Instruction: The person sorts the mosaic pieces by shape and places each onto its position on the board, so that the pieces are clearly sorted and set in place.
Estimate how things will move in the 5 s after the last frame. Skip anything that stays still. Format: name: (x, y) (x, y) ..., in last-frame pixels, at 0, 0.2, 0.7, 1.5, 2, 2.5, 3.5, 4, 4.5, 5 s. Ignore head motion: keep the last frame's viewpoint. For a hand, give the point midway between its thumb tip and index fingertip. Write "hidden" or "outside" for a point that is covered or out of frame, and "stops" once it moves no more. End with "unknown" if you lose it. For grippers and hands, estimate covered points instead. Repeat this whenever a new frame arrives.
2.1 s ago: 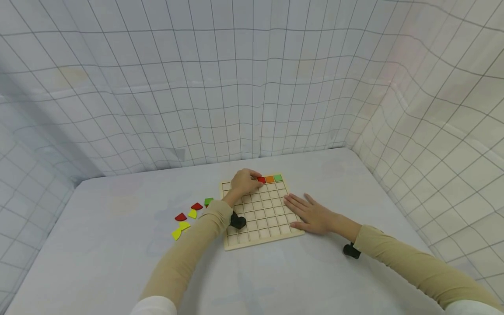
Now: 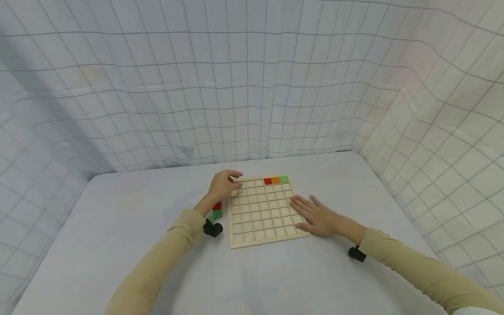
lime green square tile: hidden (216, 200) (216, 200) (216, 199) (216, 199) (216, 199) (216, 199) (216, 199) (217, 197) (223, 190)
left hand: (235, 180) (228, 180) (215, 185) (210, 196) (210, 198) (210, 199) (209, 200) (209, 200) (211, 198) (217, 191)

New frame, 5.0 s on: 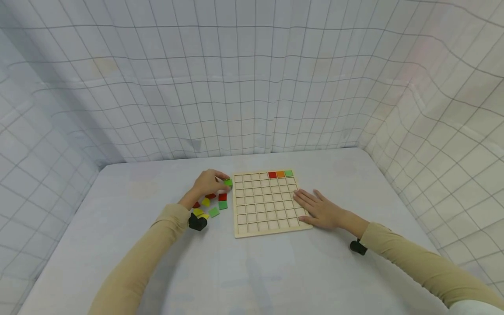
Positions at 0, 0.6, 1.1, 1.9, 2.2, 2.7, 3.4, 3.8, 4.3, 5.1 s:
lime green square tile: (228, 183) (245, 176) (256, 173) (263, 175) stops
left hand: (222, 184) (239, 177) (250, 174) (257, 175) (258, 175) (258, 176) (259, 176) (254, 175) (241, 174) (223, 179)

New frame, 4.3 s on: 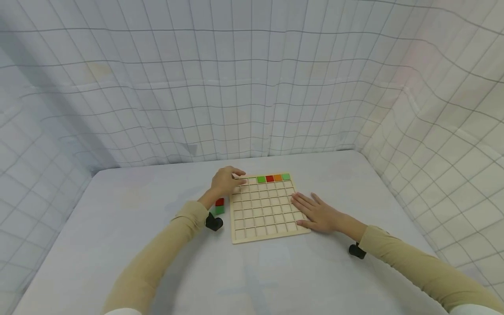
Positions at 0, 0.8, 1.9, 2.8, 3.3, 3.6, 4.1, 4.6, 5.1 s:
left hand: (238, 178) (220, 183) (206, 196) (210, 200) (209, 200) (210, 200) stops

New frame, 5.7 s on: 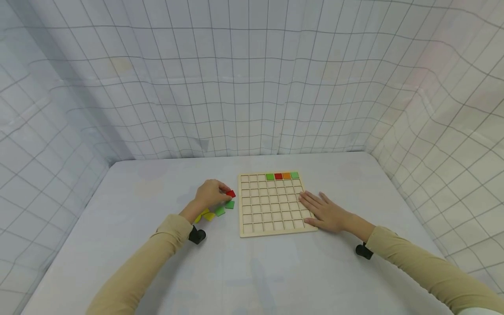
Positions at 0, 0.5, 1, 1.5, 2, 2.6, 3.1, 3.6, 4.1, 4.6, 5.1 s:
red square tile: (231, 193) (231, 193) (231, 194) (231, 191) (237, 184) (251, 179) (259, 178) stops
left hand: (223, 195) (222, 195) (223, 195) (224, 193) (230, 185) (243, 180) (251, 177) (255, 176) (254, 176) (255, 177) (251, 176)

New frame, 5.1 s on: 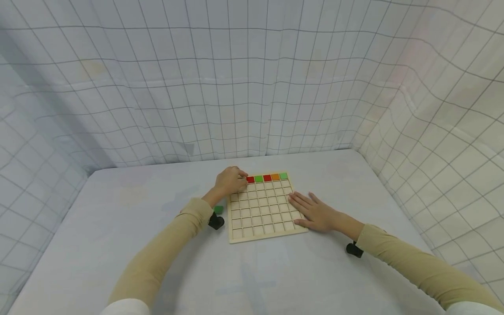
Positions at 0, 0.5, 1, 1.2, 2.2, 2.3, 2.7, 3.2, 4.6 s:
left hand: (239, 178) (233, 181) (222, 185) (220, 188) (212, 203) (211, 204) (210, 207) stops

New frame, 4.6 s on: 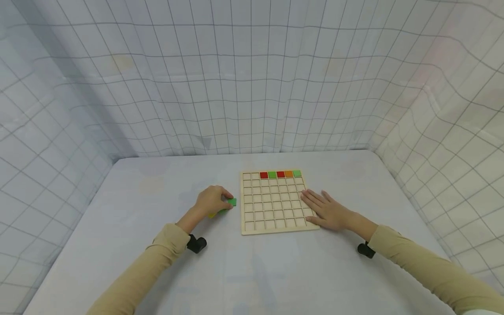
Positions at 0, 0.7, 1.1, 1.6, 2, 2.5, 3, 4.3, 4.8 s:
teal green square tile: (232, 202) (232, 199) (234, 190) (242, 183) (247, 177) (252, 175) stops
left hand: (225, 203) (225, 199) (227, 191) (235, 183) (239, 178) (245, 176) stops

